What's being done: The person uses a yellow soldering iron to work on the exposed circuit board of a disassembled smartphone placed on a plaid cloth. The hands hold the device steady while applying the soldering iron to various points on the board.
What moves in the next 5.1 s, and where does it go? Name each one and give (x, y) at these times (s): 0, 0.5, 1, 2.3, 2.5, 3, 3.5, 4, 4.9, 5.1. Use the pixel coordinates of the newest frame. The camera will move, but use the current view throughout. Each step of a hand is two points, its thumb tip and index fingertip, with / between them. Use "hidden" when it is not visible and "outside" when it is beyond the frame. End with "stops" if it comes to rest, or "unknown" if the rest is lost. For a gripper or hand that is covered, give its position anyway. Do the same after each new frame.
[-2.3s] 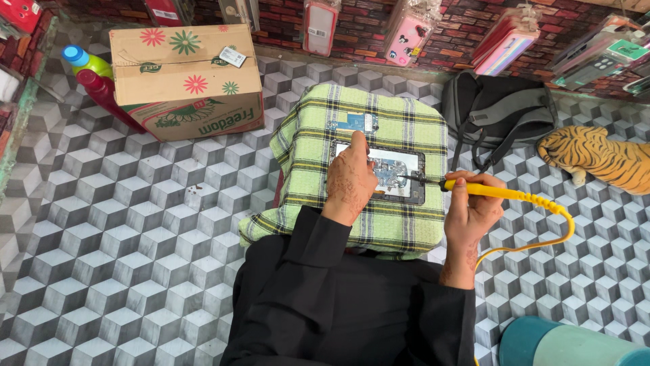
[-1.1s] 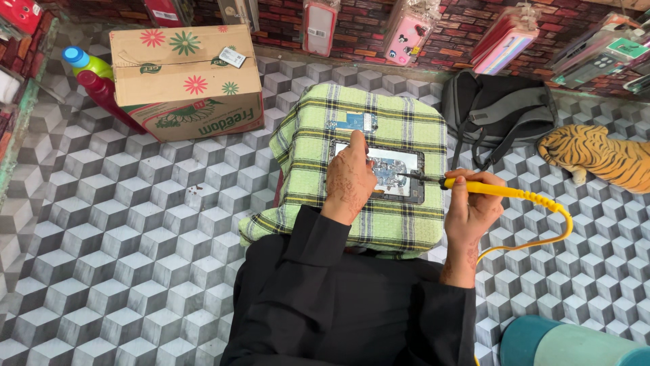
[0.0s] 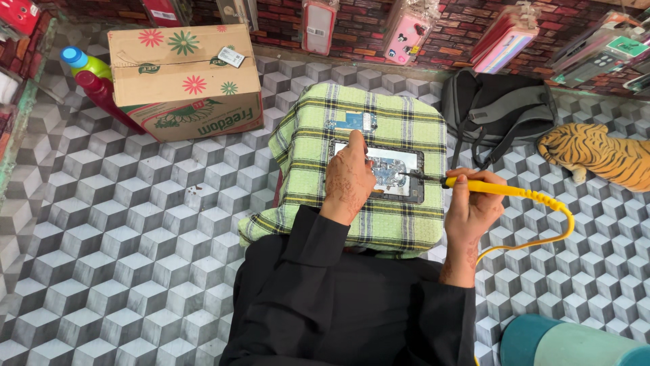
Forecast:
left hand: (370, 163)/(361, 150) (367, 164)/(359, 150) (360, 162)/(353, 149) (353, 164)/(346, 155) (358, 165)/(351, 157) (358, 166)/(352, 158) (360, 167)/(354, 159) (362, 164)/(358, 156) (355, 161)/(346, 145) (356, 161)/(347, 146)
right hand: (462, 175)/(474, 176) (456, 176)/(466, 176) (451, 175)/(460, 174) (449, 169)/(461, 171) (449, 170)/(462, 171) (448, 169)/(461, 172) (448, 170)/(462, 172) (447, 170)/(461, 173) (450, 172)/(461, 173) (459, 171)/(469, 175)

